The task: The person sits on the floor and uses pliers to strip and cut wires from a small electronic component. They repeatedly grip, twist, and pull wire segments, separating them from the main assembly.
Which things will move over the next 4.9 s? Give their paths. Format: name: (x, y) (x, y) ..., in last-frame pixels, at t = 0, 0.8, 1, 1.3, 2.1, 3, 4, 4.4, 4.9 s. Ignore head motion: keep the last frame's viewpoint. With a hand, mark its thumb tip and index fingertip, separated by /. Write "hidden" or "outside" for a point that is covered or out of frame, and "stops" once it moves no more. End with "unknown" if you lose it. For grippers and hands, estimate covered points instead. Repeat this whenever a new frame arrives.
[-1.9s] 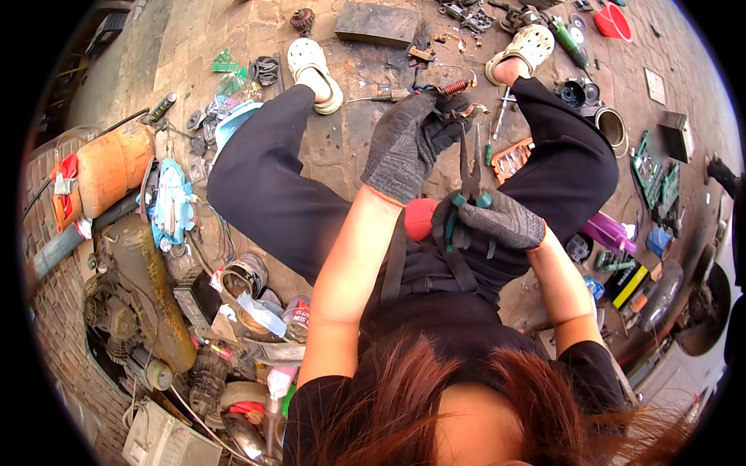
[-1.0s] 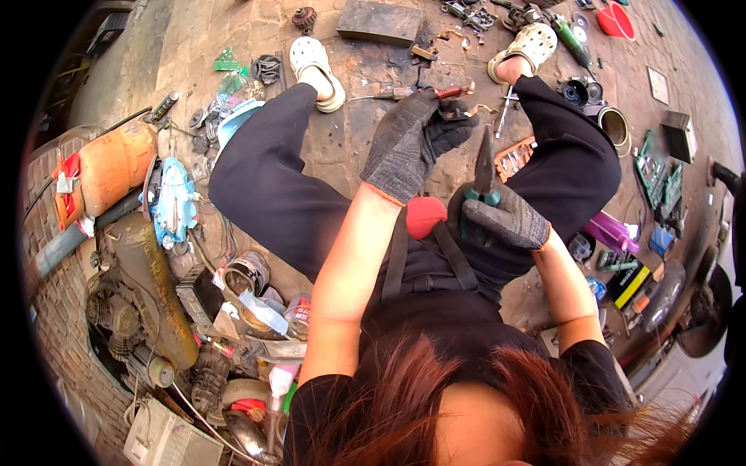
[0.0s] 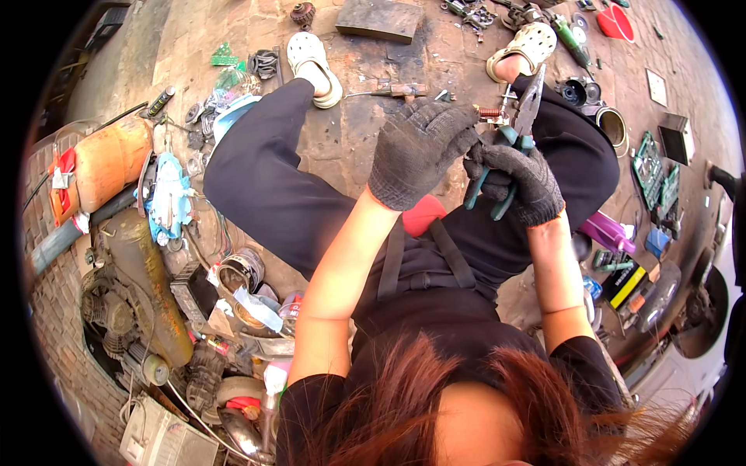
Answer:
teal-handled long-nose pliers: (519, 128) (494, 127) (498, 136) (486, 151) (486, 128) (460, 160) (471, 141) (459, 161) (458, 155)
small electronic component with wires: (487, 119) (464, 122) (460, 113) (448, 114) (451, 128) (423, 147) (426, 139) (424, 132) (432, 140)
left hand: (466, 139)/(472, 112) (451, 121)/(453, 111) (443, 117)/(445, 99) (429, 101)/(425, 93) (437, 105)/(431, 88) (416, 110)/(420, 96) (436, 97)/(446, 101) (411, 85)/(418, 86) (406, 86)/(399, 83)
right hand: (490, 149)/(482, 149) (464, 136)/(459, 141) (478, 149)/(477, 137) (472, 170)/(462, 166) (490, 141)/(503, 118) (449, 183)/(454, 181) (458, 170)/(454, 142) (464, 177)/(469, 137) (457, 170)/(468, 145)

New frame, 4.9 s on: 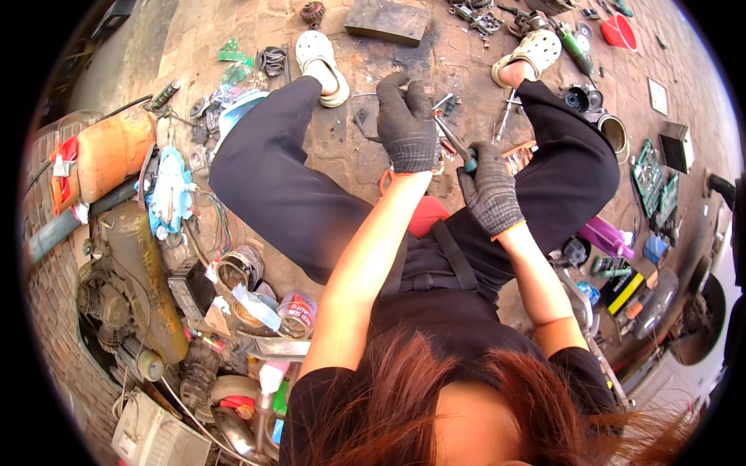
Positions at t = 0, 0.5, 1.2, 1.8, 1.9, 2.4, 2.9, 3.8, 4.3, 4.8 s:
teal-handled long-nose pliers: (464, 156) (461, 158) (465, 152) (464, 160) (466, 162) (474, 180) (478, 178) (494, 141) (476, 156) (467, 159)
small electronic component with wires: (439, 140) (440, 138) (436, 145) (432, 131) (430, 136) (441, 128) (429, 162) (414, 100) (441, 103) (452, 85)
left hand: (415, 86)/(409, 83) (416, 83)/(412, 81) (442, 90)/(453, 93) (419, 69)/(417, 69) (421, 71)/(408, 65) (461, 129)/(452, 94) (440, 89)/(444, 87) (392, 42)/(403, 55) (433, 55)/(434, 55) (449, 74)/(442, 65)
right hand: (462, 171)/(473, 147) (454, 174)/(461, 155) (450, 165)/(450, 160) (453, 176)/(451, 165) (454, 180)/(451, 168) (469, 201)/(473, 198) (479, 188)/(482, 173) (487, 157)/(488, 134) (468, 177)/(469, 158) (458, 179)/(465, 169)

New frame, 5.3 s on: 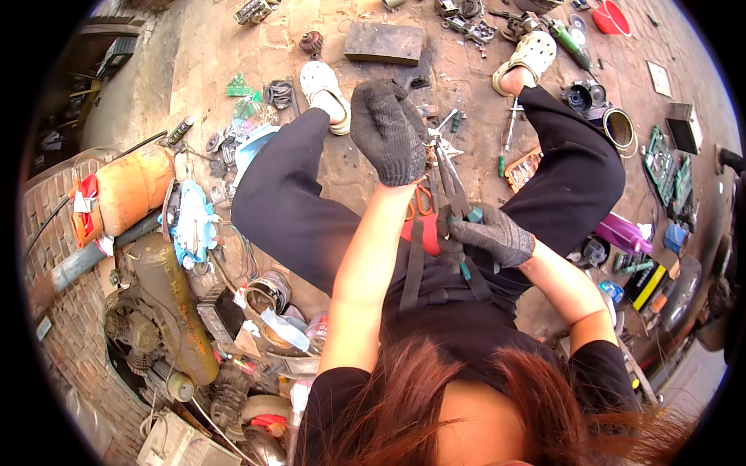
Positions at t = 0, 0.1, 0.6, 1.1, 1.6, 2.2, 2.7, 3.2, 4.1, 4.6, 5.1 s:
teal-handled long-nose pliers: (459, 206) (461, 206) (494, 166) (477, 161) (470, 180) (487, 177) (461, 148) (464, 163) (480, 125) (474, 118) (463, 181)
small electronic component with wires: (428, 148) (429, 145) (423, 142) (431, 158) (431, 160) (429, 154) (430, 158) (428, 195) (439, 156) (432, 136) (397, 96)
left hand: (380, 87)/(397, 95) (379, 82)/(396, 94) (362, 79)/(390, 88) (407, 96)/(423, 107) (413, 106)/(433, 112) (430, 166)/(435, 176) (416, 153)/(411, 171) (411, 191)/(422, 175) (424, 178)/(434, 163) (425, 133)/(425, 135) (408, 110)/(411, 118)
right hand: (452, 225)/(449, 238) (464, 228)/(454, 244) (487, 182)/(457, 166) (454, 174)/(449, 178) (444, 199)/(443, 193) (462, 183)/(463, 179) (440, 163)/(436, 148) (449, 192)/(440, 180) (458, 142)/(447, 143) (463, 124)/(444, 126) (460, 204)/(438, 187)

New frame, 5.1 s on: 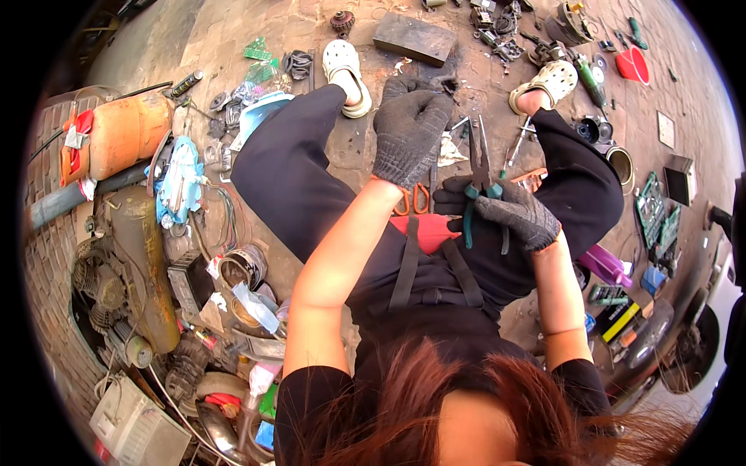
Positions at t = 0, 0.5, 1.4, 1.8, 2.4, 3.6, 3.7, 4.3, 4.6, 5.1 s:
teal-handled long-nose pliers: (481, 181) (470, 183) (471, 181) (462, 180) (468, 179) (460, 177) (460, 175) (475, 181) (479, 191) (469, 219)
small electronic component with wires: (436, 86) (455, 110) (442, 124) (449, 122) (434, 123) (438, 140) (435, 142) (434, 144) (446, 131) (443, 150)
left hand: (445, 101)/(443, 110) (440, 112)/(456, 112) (426, 111)/(437, 104) (438, 115)/(451, 115) (426, 126)/(431, 134) (431, 118)/(436, 149) (429, 117)/(435, 147) (430, 120)/(435, 143) (443, 153)/(435, 149) (423, 177)/(445, 156)
right hand: (477, 202)/(454, 183) (483, 197)/(438, 197) (475, 206)/(438, 185) (464, 201)/(439, 190) (457, 194)/(463, 182) (459, 186)/(468, 168) (460, 185)/(468, 166) (465, 195)/(465, 171) (470, 208)/(466, 186) (471, 236)/(464, 240)

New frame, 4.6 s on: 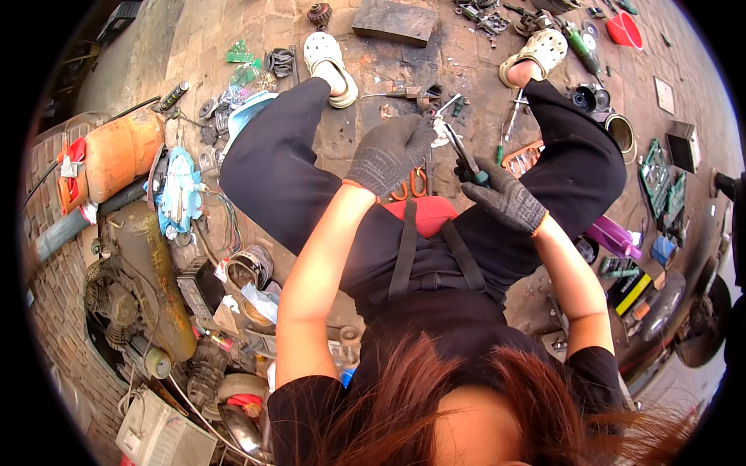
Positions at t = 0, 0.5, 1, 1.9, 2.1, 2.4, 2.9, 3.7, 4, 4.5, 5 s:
teal-handled long-nose pliers: (472, 169) (463, 199) (466, 201) (451, 155) (462, 174) (458, 201) (468, 213) (475, 191) (472, 188) (474, 185) (471, 195)
small electronic component with wires: (431, 111) (430, 131) (447, 96) (406, 90) (409, 92) (423, 96) (456, 110) (409, 93) (442, 89) (432, 84) (453, 97)
left hand: (430, 133)/(422, 130) (412, 160)/(432, 136) (428, 157)/(419, 157) (402, 117)/(405, 127) (407, 117)/(409, 130) (410, 118)/(419, 137) (431, 136)/(437, 148) (410, 106)/(432, 118) (424, 106)/(436, 126) (436, 108)/(443, 128) (412, 104)/(428, 117)
right hand: (465, 188)/(459, 166) (466, 217)/(460, 222) (456, 218)/(455, 200) (457, 167)/(458, 148) (452, 189)/(456, 176) (449, 226)/(438, 218) (491, 242)/(478, 250) (473, 216)/(451, 193) (473, 214)/(451, 192) (474, 208)/(455, 193) (507, 216)/(473, 233)

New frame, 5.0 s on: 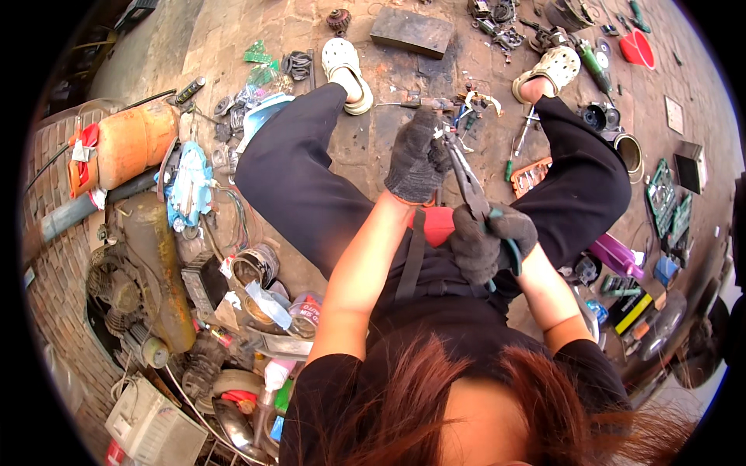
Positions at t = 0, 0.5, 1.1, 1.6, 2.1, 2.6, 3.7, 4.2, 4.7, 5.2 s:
teal-handled long-nose pliers: (479, 210) (490, 178) (468, 201) (468, 198) (460, 200) (466, 196) (496, 180) (465, 183) (438, 183) (425, 178)
small electronic component with wires: (466, 113) (426, 101) (447, 110) (429, 102) (445, 114) (448, 122) (452, 122) (443, 125) (438, 133) (401, 143)
left hand: (427, 117)/(441, 131) (396, 109)/(411, 149) (427, 115)/(438, 133) (416, 115)/(425, 130) (427, 124)/(434, 143) (429, 126)/(428, 150) (395, 119)/(404, 164) (416, 142)/(411, 140) (382, 126)/(395, 119) (376, 133)/(388, 125)
right hand: (512, 232)/(478, 245) (498, 194)/(452, 177) (473, 231)/(446, 206) (464, 230)/(443, 206) (457, 224)/(449, 215) (460, 215)/(460, 210) (499, 218)/(456, 196) (469, 218)/(438, 190) (440, 216)/(430, 201) (426, 206)/(427, 198)

